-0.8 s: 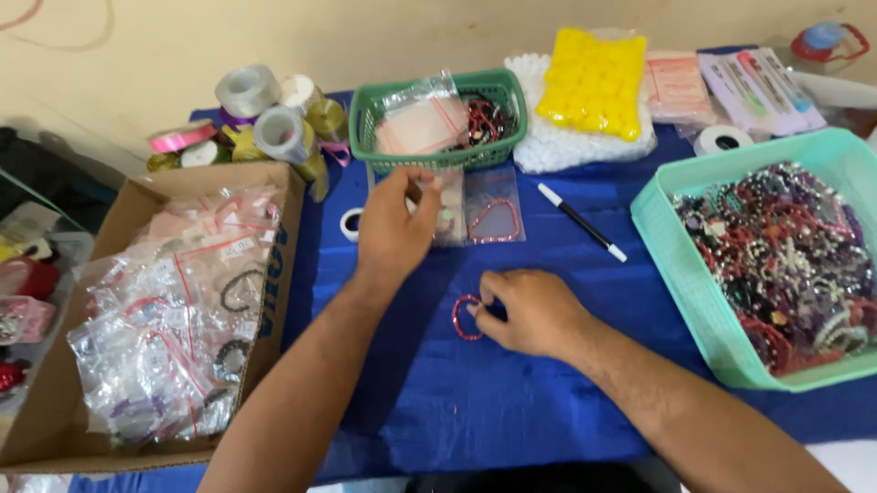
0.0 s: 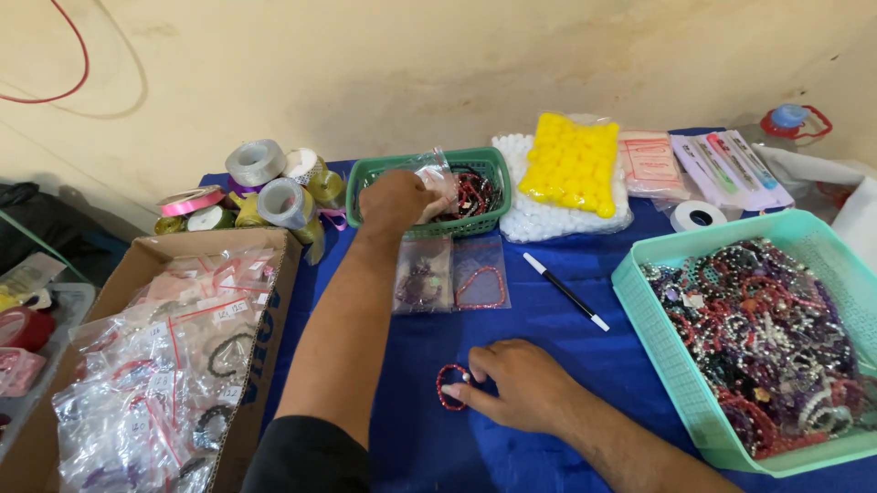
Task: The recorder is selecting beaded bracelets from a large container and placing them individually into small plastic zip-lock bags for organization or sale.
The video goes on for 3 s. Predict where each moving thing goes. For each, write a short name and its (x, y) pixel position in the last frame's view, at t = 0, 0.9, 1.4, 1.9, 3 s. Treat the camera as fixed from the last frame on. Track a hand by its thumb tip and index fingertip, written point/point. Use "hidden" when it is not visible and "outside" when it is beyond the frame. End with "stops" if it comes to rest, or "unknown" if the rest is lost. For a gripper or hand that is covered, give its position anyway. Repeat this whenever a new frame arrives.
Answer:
small clear zip-lock bag: hidden (446, 347) (427, 381) (429, 377) (417, 366)
left hand: (441, 200)/(418, 196) (443, 334)/(432, 349) (442, 348)/(436, 343) (444, 341)/(434, 349) (421, 315)/(425, 328)
right hand: (452, 395)/(486, 380) (457, 366)/(460, 359) (458, 369)/(451, 358) (458, 365)/(455, 366) (452, 411)/(444, 385)

